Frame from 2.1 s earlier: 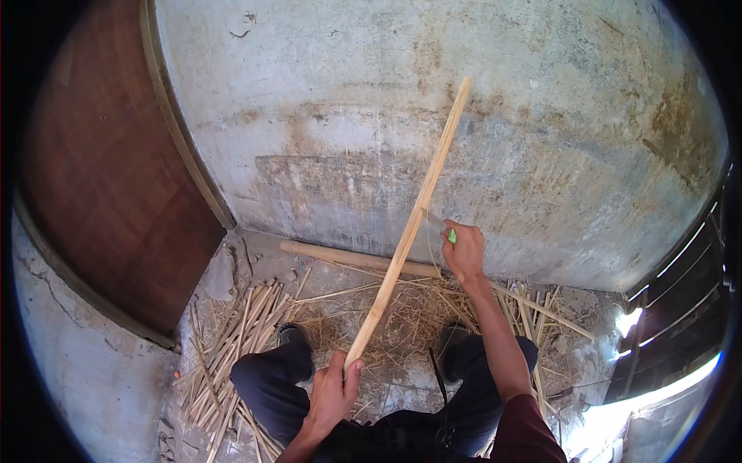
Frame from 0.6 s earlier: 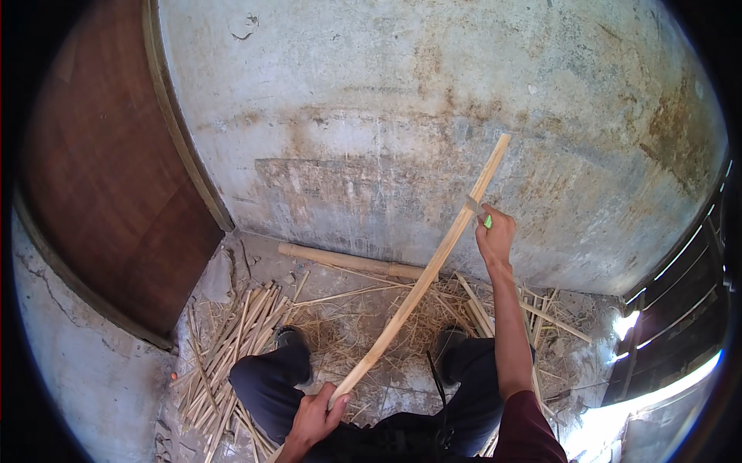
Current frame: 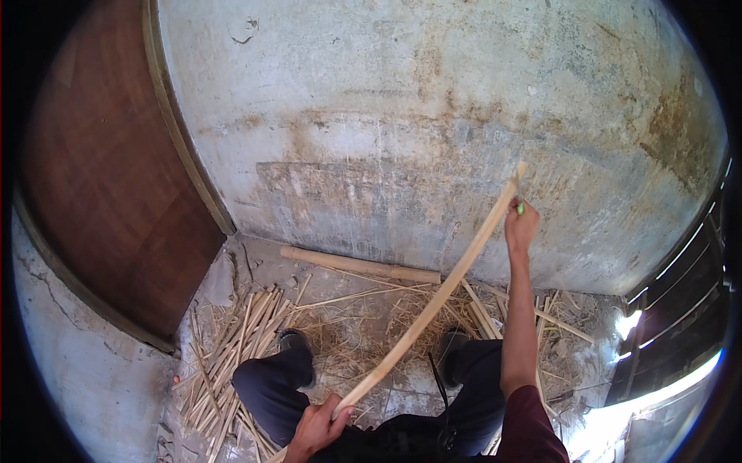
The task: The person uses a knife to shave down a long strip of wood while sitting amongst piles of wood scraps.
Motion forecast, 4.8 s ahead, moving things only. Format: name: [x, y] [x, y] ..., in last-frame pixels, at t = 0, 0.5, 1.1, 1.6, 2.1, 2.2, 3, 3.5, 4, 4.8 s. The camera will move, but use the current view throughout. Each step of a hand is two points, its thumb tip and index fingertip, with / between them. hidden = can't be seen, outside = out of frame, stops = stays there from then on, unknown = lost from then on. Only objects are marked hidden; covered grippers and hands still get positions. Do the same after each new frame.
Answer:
long pale wood strip: [437, 302] [414, 291] [415, 212] [413, 210] [406, 213] [404, 212] [411, 227] [410, 235] [417, 251] [433, 271]
green-handled knife: [518, 198] [520, 243] [392, 302] [383, 313] [377, 305] [375, 306] [384, 309] [406, 279] [435, 241] [466, 231]
left hand: [352, 409]/[341, 406] [345, 395]/[335, 395] [358, 359]/[350, 367] [366, 358]/[358, 360] [356, 354]/[353, 358] [354, 356]/[350, 360] [362, 356]/[354, 363] [363, 363]/[351, 368] [363, 377]/[349, 379] [360, 393]/[347, 396]
right hand: [513, 206]/[513, 207] [510, 236]/[515, 236] [402, 289]/[402, 288] [391, 302]/[389, 288] [390, 298]/[390, 281] [396, 290]/[395, 279] [396, 299]/[396, 293] [412, 274]/[414, 274] [445, 246]/[443, 241] [471, 232]/[468, 229]

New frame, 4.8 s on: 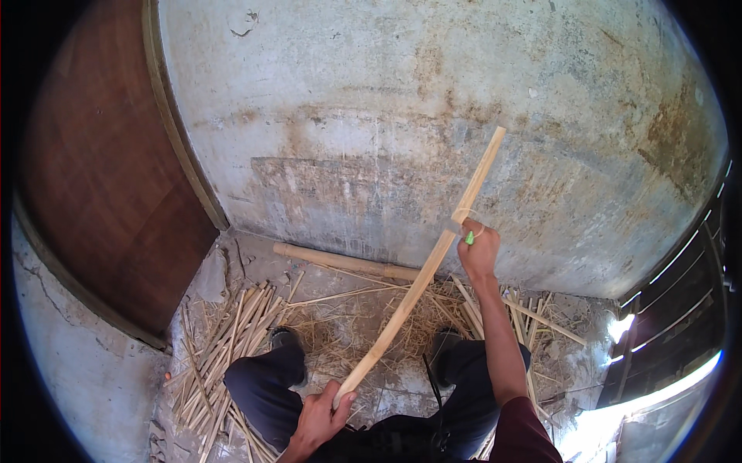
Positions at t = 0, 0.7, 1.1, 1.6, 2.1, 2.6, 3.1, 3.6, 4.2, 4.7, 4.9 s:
long pale wood strip: [427, 272] [415, 294] [400, 320] [363, 280] [402, 241] [420, 233] [420, 227] [431, 228] [419, 226] [416, 226] [411, 230]
green-handled knife: [460, 231] [486, 207] [512, 208] [514, 267] [482, 205] [399, 282] [396, 306] [399, 307] [394, 300] stops
left hand: [352, 395]/[339, 397] [337, 410]/[327, 411] [324, 421]/[316, 423] [307, 396]/[300, 400] [329, 357]/[335, 361] [349, 360]/[343, 344] [354, 363]/[344, 356] [359, 365]/[356, 362] [361, 362]/[362, 364] [357, 364]/[360, 367] [354, 361]/[357, 366]
right hand: [465, 233]/[463, 230] [491, 217]/[488, 207] [509, 215]/[511, 219] [511, 279]/[513, 279] [481, 219]/[485, 209] [406, 286]/[417, 271] [407, 292]/[403, 288] [404, 298]/[406, 294] [409, 291]/[414, 286] [409, 291]/[413, 281] [404, 294]/[407, 284]

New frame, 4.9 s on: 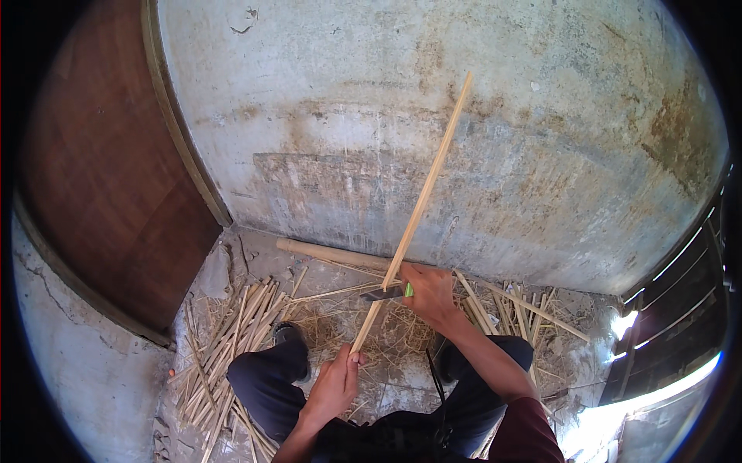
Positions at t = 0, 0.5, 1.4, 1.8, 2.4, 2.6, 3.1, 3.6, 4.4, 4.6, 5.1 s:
long pale wood strip: [413, 225] [415, 223] [405, 245] [412, 234] [412, 235] [412, 234] [416, 241] [416, 255] [404, 234] stops
green-handled knife: [391, 293] [393, 294] [474, 226] [387, 299] [383, 303] [385, 301] [423, 253] [446, 241] [383, 309] [383, 311] [403, 278]
left hand: [355, 356]/[358, 361] [356, 358]/[359, 363] [348, 374]/[350, 381] [351, 363]/[355, 370] [357, 362]/[357, 365] [358, 363]/[358, 365] [358, 373]/[358, 373] [349, 376]/[352, 387] [358, 358]/[353, 360] [360, 360]/[352, 359] [359, 367]/[350, 360]
right hand: [406, 288]/[408, 278] [409, 288]/[409, 277] [479, 235]/[477, 232] [406, 292]/[402, 287] [400, 299]/[399, 288] [403, 299]/[402, 288] [438, 259]/[436, 254] [457, 249]/[451, 240] [398, 304]/[391, 299] [396, 306]/[390, 302] [410, 281]/[412, 278]

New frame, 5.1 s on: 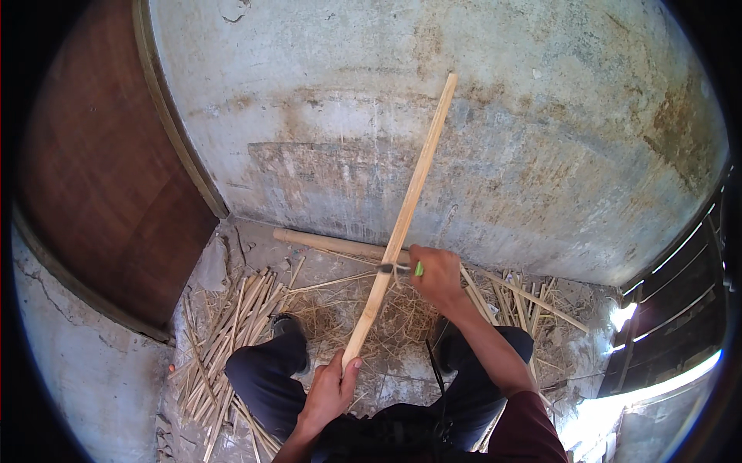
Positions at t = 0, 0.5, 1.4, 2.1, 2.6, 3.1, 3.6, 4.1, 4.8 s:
long pale wood strip: [402, 227] [413, 241] [429, 254] [403, 257] [400, 284] [392, 274] [383, 269] [392, 274] [418, 279]
green-handled knife: [402, 269] [436, 232] [465, 213] [469, 210] [457, 212] [457, 217] [389, 283] [396, 276] [455, 230]
left hand: [358, 361]/[349, 354] [359, 377]/[347, 367] [363, 385]/[351, 378] [341, 372]/[333, 374] [349, 360]/[335, 350] [371, 314]/[368, 334] [360, 311]/[356, 334] [363, 321]/[356, 346] [380, 336]/[371, 357]
right hand: [410, 271]/[411, 268] [446, 238]/[441, 231] [464, 220]/[461, 217] [457, 217]/[440, 218] [436, 228]/[426, 232] [442, 238]/[432, 238] [404, 287]/[399, 277] [409, 277]/[405, 269] [458, 235]/[455, 228]

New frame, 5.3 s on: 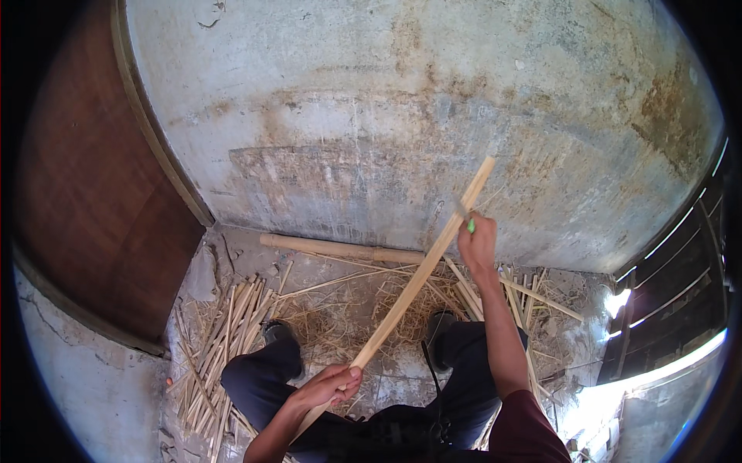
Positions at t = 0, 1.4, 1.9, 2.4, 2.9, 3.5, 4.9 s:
long pale wood strip: [412, 292] [389, 257] [389, 264] [394, 277] [399, 302] [359, 290] [380, 255]
green-handled knife: [465, 215] [378, 292] [395, 266] [429, 223] [457, 203] [471, 227] [371, 293]
left hand: [358, 368]/[348, 388] [355, 337]/[352, 360] [356, 343]/[351, 364] [356, 364]/[351, 385] [354, 385]/[348, 405] [322, 378]/[326, 395] [352, 338]/[351, 349]
right hand: [465, 219]/[464, 225] [388, 287]/[387, 281] [403, 268]/[402, 261] [438, 229]/[435, 219] [463, 213]/[460, 204] [475, 234]/[479, 233] [384, 287]/[380, 281]

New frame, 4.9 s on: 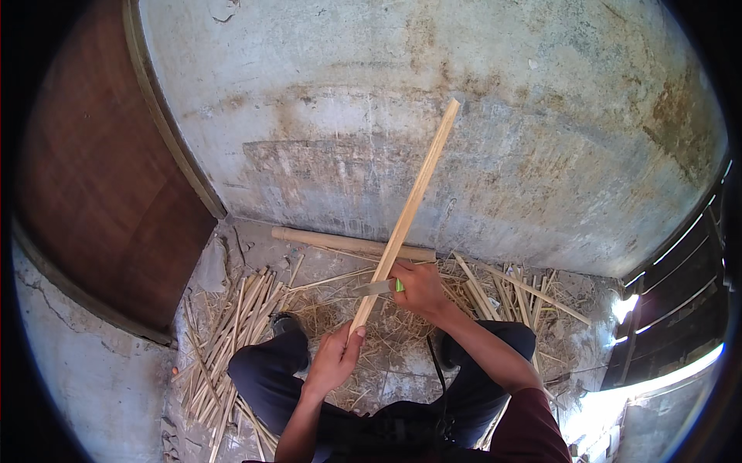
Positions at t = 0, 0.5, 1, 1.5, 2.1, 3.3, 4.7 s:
long pale wood strip: [392, 249] [392, 242] [387, 243] [386, 243] [399, 246] [383, 267] [389, 279]
green-handled knife: [381, 287] [375, 294] [369, 302] [370, 301] [402, 260] [421, 237] [423, 235]
left hand: [361, 330]/[359, 341] [363, 326]/[362, 332] [361, 321]/[361, 330] [362, 323]/[362, 332] [371, 326]/[369, 341] [345, 353]/[349, 370] [349, 366]/[343, 387]
right hand: [395, 281]/[390, 275] [391, 290]/[388, 281] [383, 296]/[382, 290] [387, 297]/[386, 283] [413, 259]/[418, 254] [425, 246]/[420, 246] [430, 242]/[429, 239]

